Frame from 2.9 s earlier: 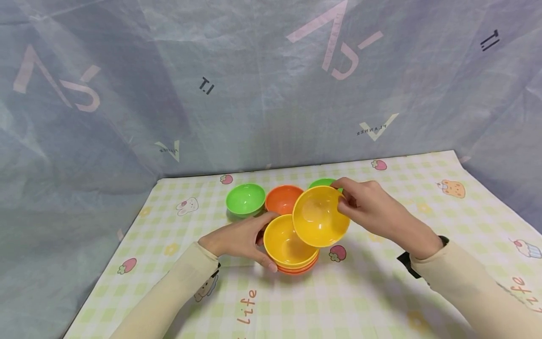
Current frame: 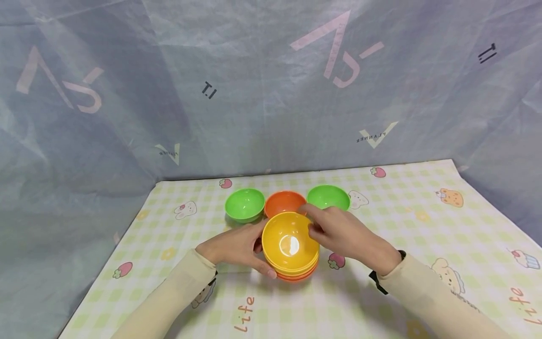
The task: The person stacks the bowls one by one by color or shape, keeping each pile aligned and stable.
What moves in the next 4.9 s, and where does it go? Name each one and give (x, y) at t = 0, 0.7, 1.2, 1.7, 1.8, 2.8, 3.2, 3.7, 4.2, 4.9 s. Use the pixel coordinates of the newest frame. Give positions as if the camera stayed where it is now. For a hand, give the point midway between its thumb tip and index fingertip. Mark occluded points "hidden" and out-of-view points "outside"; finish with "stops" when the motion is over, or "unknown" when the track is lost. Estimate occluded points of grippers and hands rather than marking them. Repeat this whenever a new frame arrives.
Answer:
green plastic bowl: (329, 198) (329, 198) (329, 198) (329, 198) (329, 198) (326, 202) (328, 203) (332, 207) (340, 204) (332, 202)
right hand: (306, 222) (304, 222) (305, 224) (324, 205) (331, 200) (341, 196) (345, 197) (349, 198) (356, 195) (347, 188)

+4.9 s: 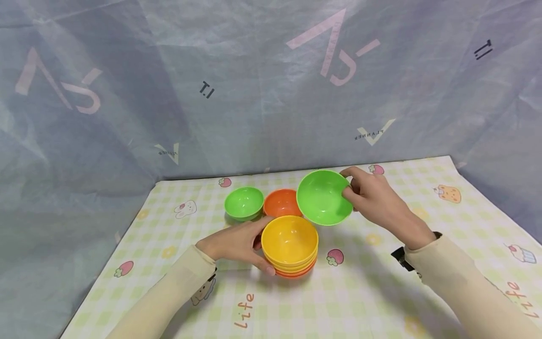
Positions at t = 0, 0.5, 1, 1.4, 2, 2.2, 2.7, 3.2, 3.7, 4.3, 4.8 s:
green plastic bowl: (324, 198) (307, 203) (295, 210) (294, 223) (289, 232) (290, 232) (289, 234) stops
right hand: (345, 185) (327, 188) (315, 195) (309, 203) (305, 213) (305, 213) (308, 219) (300, 218) (300, 219) (303, 211) (315, 198)

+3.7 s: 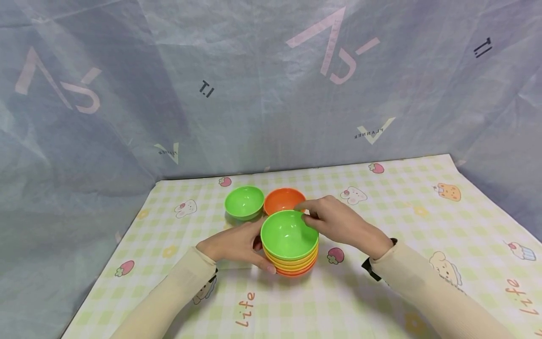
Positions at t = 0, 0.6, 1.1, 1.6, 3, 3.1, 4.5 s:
orange plastic bowl: (285, 201) (285, 201) (285, 201) (285, 201) (294, 201) stops
right hand: (300, 218) (303, 210) (316, 196) (308, 196) (310, 201) (313, 199) (312, 189)

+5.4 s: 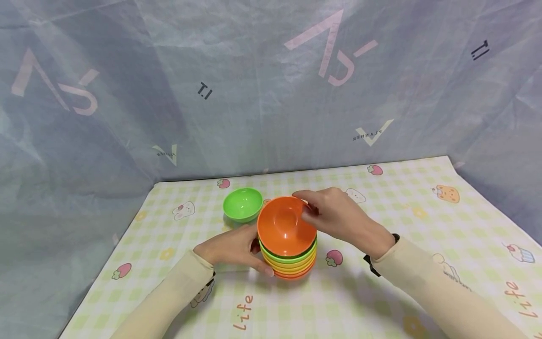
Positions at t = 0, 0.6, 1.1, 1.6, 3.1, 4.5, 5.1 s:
orange plastic bowl: (287, 226) (288, 229) (288, 232) (288, 234) (294, 240) stops
left hand: (280, 255) (280, 254) (280, 253) (280, 254) (259, 226) (234, 193) (234, 189)
right hand: (301, 207) (300, 207) (299, 212) (298, 214) (296, 232) stops

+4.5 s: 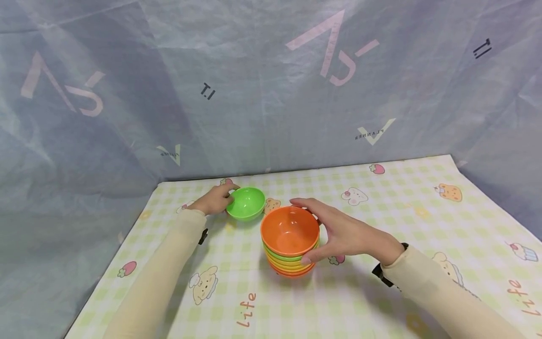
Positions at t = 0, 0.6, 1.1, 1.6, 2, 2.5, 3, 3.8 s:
green plastic bowl: (246, 203) (247, 204) (249, 185) (262, 186) (277, 204) (287, 217) (291, 222) (291, 226)
left hand: (237, 193) (237, 189) (236, 168) (248, 167) (265, 181) (275, 194) (280, 196) (280, 205)
right hand: (295, 231) (296, 231) (296, 232) (297, 228) (295, 230) (296, 228) (304, 219) (303, 220)

